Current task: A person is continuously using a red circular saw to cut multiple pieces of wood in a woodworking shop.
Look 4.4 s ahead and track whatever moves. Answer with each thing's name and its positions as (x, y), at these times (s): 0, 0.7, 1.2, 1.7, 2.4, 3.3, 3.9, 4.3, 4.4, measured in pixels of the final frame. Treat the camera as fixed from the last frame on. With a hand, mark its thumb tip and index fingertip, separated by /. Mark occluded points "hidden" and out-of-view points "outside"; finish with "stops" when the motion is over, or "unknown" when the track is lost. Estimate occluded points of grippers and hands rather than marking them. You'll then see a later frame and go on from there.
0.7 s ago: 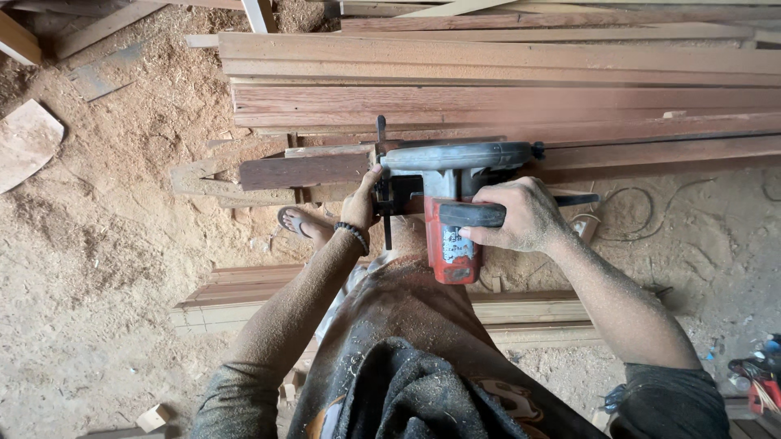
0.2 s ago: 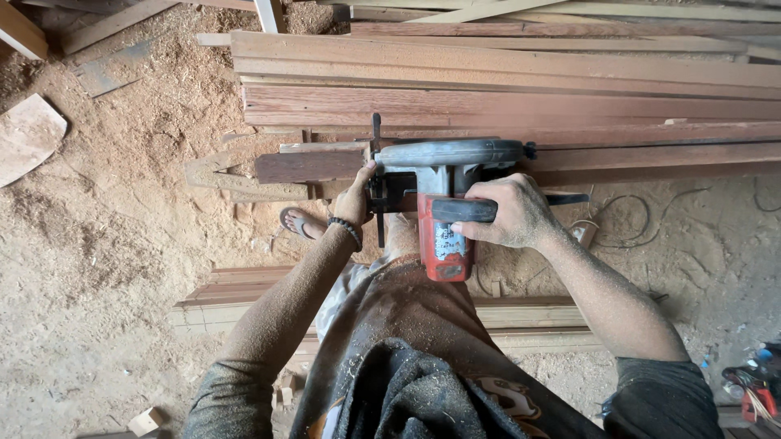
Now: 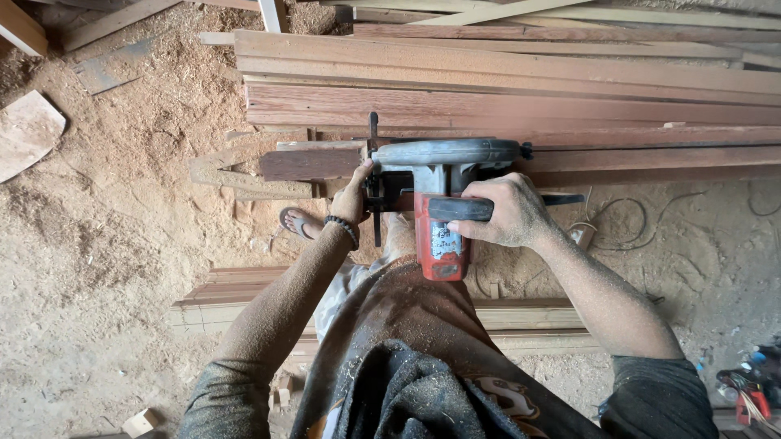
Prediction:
red and grey circular saw: (439, 191) (412, 192) (390, 194) (369, 196) (335, 198) (300, 197) (243, 201) (177, 213) (226, 205)
left hand: (379, 170)/(375, 198) (352, 170)/(348, 193) (334, 170)/(329, 198) (309, 173)/(312, 200) (275, 176)/(280, 205) (243, 174)/(260, 202) (174, 172)/(201, 200) (75, 173)/(111, 190) (132, 158)/(159, 170)
right hand: (454, 234)/(466, 216) (426, 233)/(439, 217) (404, 236)/(417, 219) (379, 240)/(392, 222) (340, 244)/(353, 225) (293, 246)/(308, 226) (227, 254)/(241, 231) (187, 284)/(195, 258) (237, 284)/(244, 258)

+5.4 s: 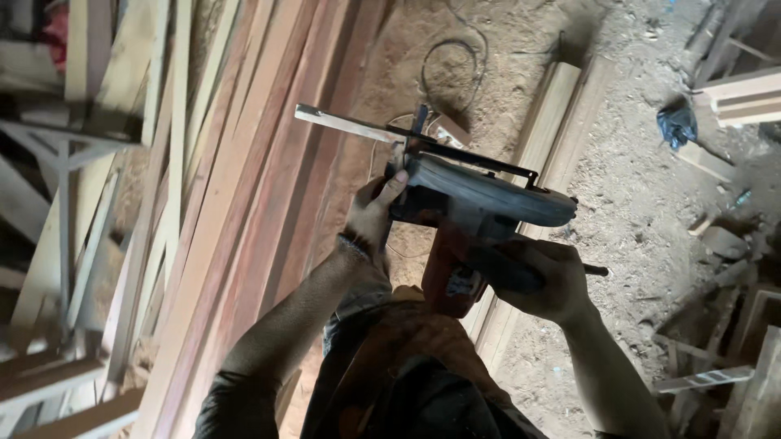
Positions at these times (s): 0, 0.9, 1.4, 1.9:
red and grey circular saw: (470, 222) outside outside outside
left hand: (402, 182)/(401, 195) outside outside outside
right hand: (499, 278)/(503, 259) outside outside outside

